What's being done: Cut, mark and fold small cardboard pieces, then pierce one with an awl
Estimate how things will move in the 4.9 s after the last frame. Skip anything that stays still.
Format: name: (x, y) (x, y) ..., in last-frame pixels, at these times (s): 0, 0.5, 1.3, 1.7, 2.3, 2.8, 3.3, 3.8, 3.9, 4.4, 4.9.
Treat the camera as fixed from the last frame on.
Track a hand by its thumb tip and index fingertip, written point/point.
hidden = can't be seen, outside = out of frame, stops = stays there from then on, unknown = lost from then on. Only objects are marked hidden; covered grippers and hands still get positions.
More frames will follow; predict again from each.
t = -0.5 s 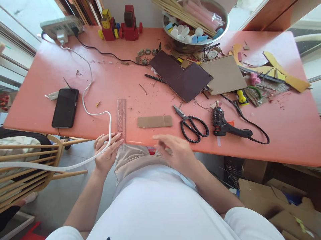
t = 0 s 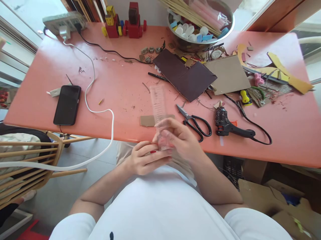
clear plastic ruler: (160, 117) (177, 119) (160, 124) (160, 122) (160, 124) (159, 123) (159, 123) (160, 123) (160, 122) (159, 121) (158, 120)
left hand: (162, 156)/(168, 160) (145, 126)/(156, 123) (138, 134)/(146, 129) (137, 135)/(145, 130) (135, 132)/(142, 129) (134, 132)/(139, 128) (134, 132)/(142, 124) stops
right hand: (162, 128)/(157, 126) (174, 129)/(172, 113) (164, 128)/(155, 118) (164, 123)/(151, 115) (162, 129)/(152, 119) (161, 126)/(150, 119) (159, 126)/(149, 119) (169, 126)/(166, 121) (169, 125)/(166, 121) (169, 122)/(165, 121) (170, 122)/(158, 118)

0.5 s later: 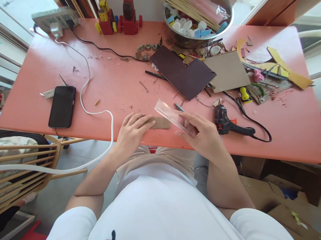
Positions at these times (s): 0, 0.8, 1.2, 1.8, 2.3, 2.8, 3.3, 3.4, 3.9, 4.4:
small brown cardboard strip: (156, 123) (151, 122) stops
clear plastic ruler: (176, 118) (159, 124) (159, 121) (158, 124) (158, 122) (158, 123) (158, 123) (158, 122) (158, 120) (157, 119)
left hand: (144, 125)/(155, 122) (136, 134)/(144, 129) (136, 135)/(144, 130) (133, 133)/(141, 129) (133, 133)/(137, 128) (132, 132)/(140, 124) stops
right hand: (173, 129)/(171, 112) (163, 128)/(153, 118) (163, 122)/(150, 115) (161, 128)/(150, 119) (160, 125)/(148, 119) (158, 125)/(148, 118) (168, 125)/(164, 120) (168, 124)/(164, 120) (168, 121)/(163, 120) (168, 121)/(157, 117)

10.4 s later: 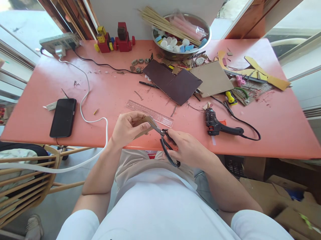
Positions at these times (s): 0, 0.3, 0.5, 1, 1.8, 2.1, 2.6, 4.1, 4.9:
small brown cardboard strip: (143, 125) (143, 125) (143, 126) (147, 128) (149, 129) (145, 126) (151, 130) (146, 133) (147, 132)
black-handled scissors: (165, 136) (165, 136) (164, 136) (165, 138) (175, 130) (180, 122) (184, 114) stops
clear plastic ruler: (149, 113) (149, 113) (149, 113) (149, 113) (149, 113) (149, 113) (149, 112) (148, 115) (148, 131)
left hand: (158, 124)/(151, 123) (157, 125)/(150, 123) (158, 126)/(152, 125) (159, 129)/(156, 129) (160, 128)/(156, 126) (154, 120)/(152, 117) (148, 126)/(156, 122) (145, 152)/(151, 140) (133, 150)/(139, 142)
right hand: (163, 148)/(169, 144) (162, 145)/(171, 145) (161, 145)/(169, 145) (161, 144)/(170, 146) (166, 134)/(175, 140) (180, 127)/(183, 126) (163, 120)/(159, 119) (158, 119)/(159, 117) (156, 135)/(149, 124)

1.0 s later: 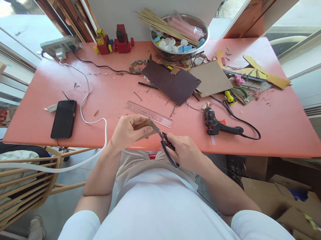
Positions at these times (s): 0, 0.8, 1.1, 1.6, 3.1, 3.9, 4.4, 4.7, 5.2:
small brown cardboard strip: (146, 128) (148, 130) (145, 127) (151, 131) (146, 134) stops
black-handled scissors: (164, 139) (174, 130) (180, 122) (183, 114) stops
clear plastic ruler: (149, 114) (149, 114) (149, 114) (148, 113) (147, 115) (147, 131) stops
left hand: (158, 130)/(155, 129) (159, 129)/(155, 126) (153, 121)/(152, 117) (148, 127)/(155, 123) (145, 152)/(151, 141) (133, 150)/(139, 142) (130, 149)/(134, 141) stops
right hand: (161, 145)/(169, 146) (165, 135)/(174, 140) (179, 127)/(182, 126) (163, 121)/(158, 119) (157, 119)/(158, 117) (156, 135)/(149, 124) (159, 139)/(149, 127) (162, 136)/(151, 128) (159, 134)/(149, 127)

